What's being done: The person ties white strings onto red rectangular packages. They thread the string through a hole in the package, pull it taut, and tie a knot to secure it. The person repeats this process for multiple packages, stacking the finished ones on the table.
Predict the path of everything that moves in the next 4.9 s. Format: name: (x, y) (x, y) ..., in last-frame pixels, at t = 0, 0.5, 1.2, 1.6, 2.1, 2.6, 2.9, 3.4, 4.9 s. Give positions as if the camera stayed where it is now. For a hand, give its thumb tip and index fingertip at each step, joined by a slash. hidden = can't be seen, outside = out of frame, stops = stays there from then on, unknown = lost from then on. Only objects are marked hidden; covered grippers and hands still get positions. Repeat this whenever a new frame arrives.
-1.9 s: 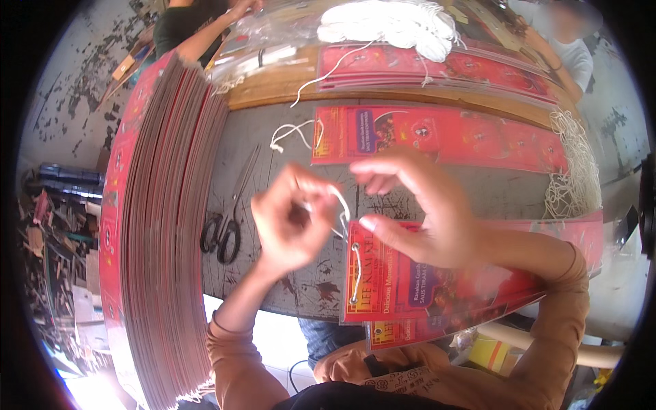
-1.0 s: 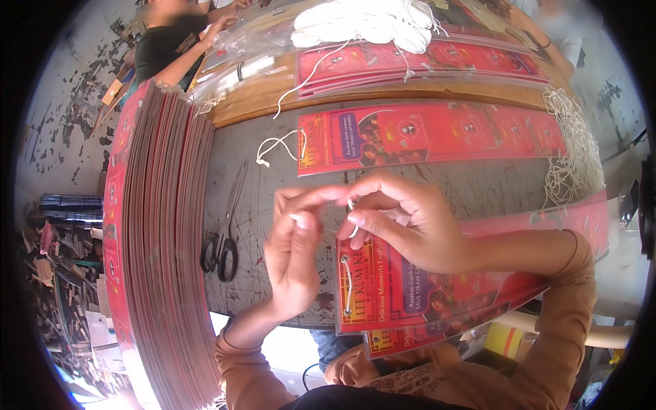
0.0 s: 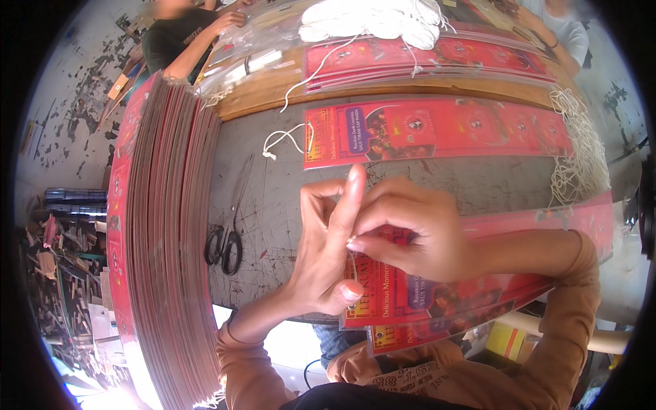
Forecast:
white string: (351, 246) (330, 267) (332, 256) (330, 257) (330, 256) (332, 257) stops
left hand: (354, 307)/(351, 164) (319, 277)/(315, 223) outside/(381, 390) outside/(377, 365) outside/(373, 359) outside/(360, 358) outside/(355, 354) outside/(346, 355) outside/(332, 348)
right hand: (354, 246)/(357, 233) (344, 270)/(342, 264) (349, 274)/(348, 267) (350, 280)/(350, 274) (353, 275)/(344, 274) (355, 280)/(348, 280) (356, 281)/(350, 278) (360, 282)/(353, 280) (363, 286)/(355, 281)

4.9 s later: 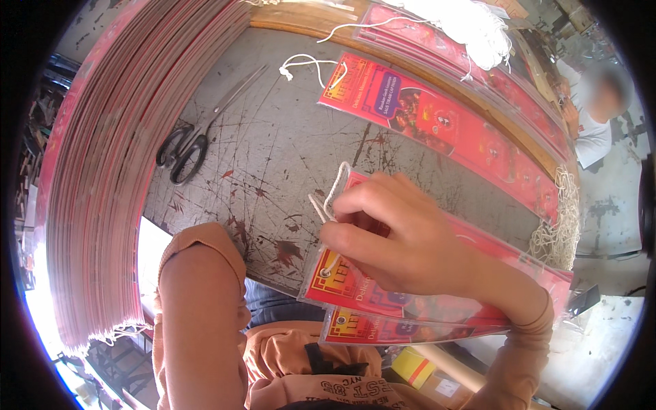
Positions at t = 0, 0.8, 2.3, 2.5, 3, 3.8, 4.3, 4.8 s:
long red package: (456, 300) (456, 300) (511, 253) (510, 251) (510, 250) (498, 267) (510, 234) (511, 240)
white string: (327, 207) (330, 211) (403, 222) (398, 218) (407, 200) (394, 149) (387, 205) (402, 187)
left hand: outside/(323, 328) outside/(317, 330) (445, 189)/(408, 244) (416, 206)/(398, 234) (423, 184)/(428, 198) (388, 129)/(402, 143) (396, 169)/(395, 198) (390, 199)/(372, 192)
right hand: (344, 254)/(339, 245) (346, 256)/(339, 245) (394, 249)/(399, 247) (387, 242)/(391, 254) (401, 240)/(405, 239) (417, 168)/(418, 165) (390, 234)/(392, 240) (400, 209)/(412, 208)

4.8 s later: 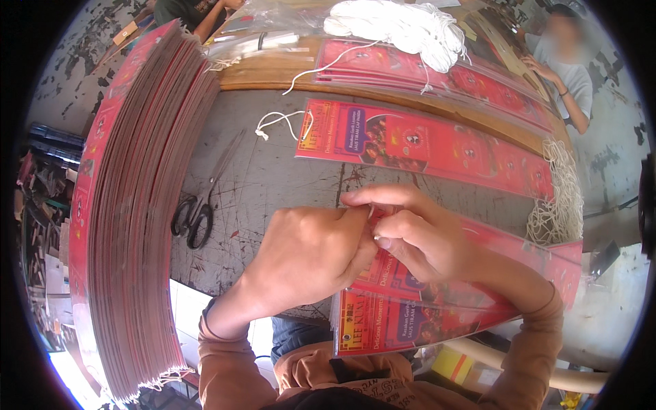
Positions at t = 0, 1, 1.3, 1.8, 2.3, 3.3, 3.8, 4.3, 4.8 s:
long red package: (477, 246) (458, 277) (461, 278) (461, 276) (461, 276) (461, 289) (459, 278) (458, 281) (455, 282)
white string: (372, 220) (382, 196) (390, 186) (389, 187) (390, 187) (380, 212) (385, 193) (386, 197) (379, 188)
left hand: (365, 232)/(349, 231) (379, 203)/(379, 177) (372, 199)/(375, 184) (369, 202)/(373, 191) (369, 202)/(373, 191) (377, 215)/(365, 219) (364, 203)/(368, 193) (371, 204)/(379, 192) (369, 199)/(366, 151)
right hand: (374, 240)/(384, 237) (397, 189)/(394, 184) (395, 191)/(392, 186) (392, 192)/(390, 189) (394, 190)/(392, 187) (386, 223)/(388, 221) (395, 185)/(392, 183) (392, 193)/(394, 184) (386, 196)/(390, 188)

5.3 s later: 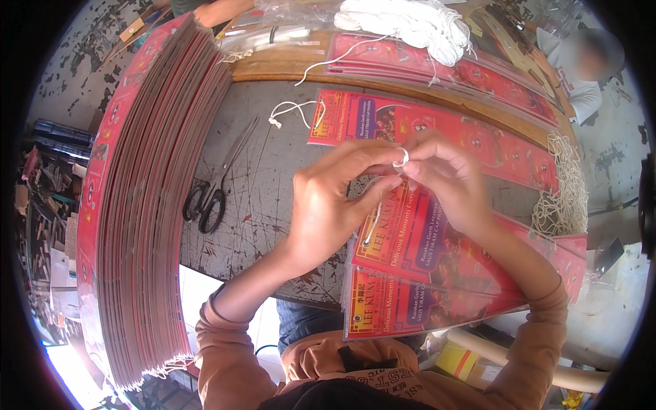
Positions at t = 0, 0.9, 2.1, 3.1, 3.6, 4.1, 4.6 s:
long red package: (466, 254) (464, 259) (478, 250) (460, 128) (452, 128) stops
white string: (399, 164) (374, 169) (334, 159) (310, 90) stops
long red package: (461, 302) (461, 302) (461, 302) (461, 302) (479, 285) (487, 276) (483, 261)
white string: hidden hidden hidden hidden (534, 208) (538, 206) (448, 200)
left hand: (387, 174)/(393, 160) (389, 182)/(386, 158) (308, 129)/(303, 121) (345, 164)/(343, 121) (375, 245)/(390, 191) (389, 208)/(392, 198) (391, 174)/(385, 168)
right hand: (407, 169)/(403, 162) (395, 179)/(394, 147) (460, 235)/(485, 179) (541, 171)/(541, 164) (539, 209)/(540, 205) (531, 179)/(530, 180) (438, 185)/(427, 187)

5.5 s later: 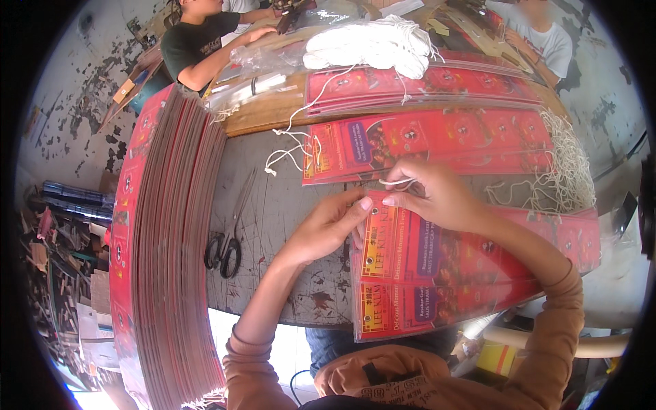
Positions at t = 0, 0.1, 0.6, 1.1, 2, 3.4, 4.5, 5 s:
long red package: (474, 251) (474, 249) (472, 248) (478, 240) (477, 235) (480, 222) (474, 221) (479, 223)
white string: (402, 182) (403, 182) (402, 174) (405, 152) (428, 144) (390, 230) (364, 220) (327, 217)
left hand: (373, 200)/(380, 205) (372, 204)/(376, 213) (374, 208)/(379, 195) (373, 200)/(358, 166) (356, 200)/(351, 196) (369, 249)/(387, 231) (349, 210)/(352, 207) (259, 155)/(263, 149)
right hand: (385, 205)/(392, 186) (388, 200)/(395, 182) (395, 185)/(400, 174) (414, 159)/(411, 152) (511, 80)/(489, 101) (397, 228)/(394, 221) (387, 247)/(388, 237) (389, 254)/(400, 243)

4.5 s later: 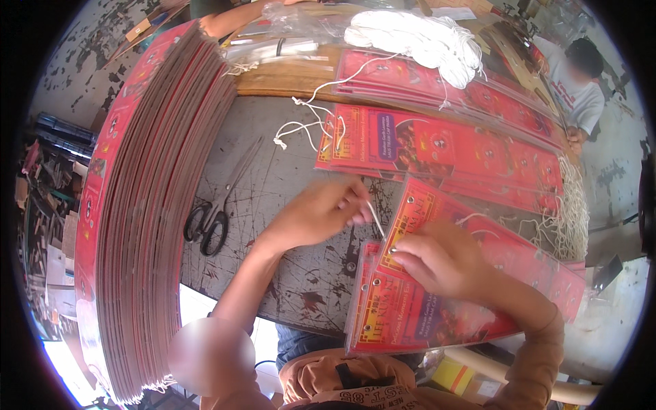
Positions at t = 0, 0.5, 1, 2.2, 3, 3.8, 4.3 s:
long red package: (490, 251) (494, 255) (489, 255) (485, 259) (483, 265) stops
white string: (377, 222) (341, 212) (456, 223) (436, 261) (432, 262) stops
left hand: (360, 207)/(363, 203) (276, 121)/(281, 115) (407, 208)/(406, 188) (404, 188)/(405, 208) (398, 198)/(407, 203) (396, 199)/(407, 199) (395, 200)/(400, 201)
right hand: (398, 258)/(404, 249) (400, 266)/(414, 257) (573, 168)/(536, 194) (454, 180)/(447, 174) (432, 200)/(432, 191) (429, 212)/(430, 207) (418, 214)/(427, 205)

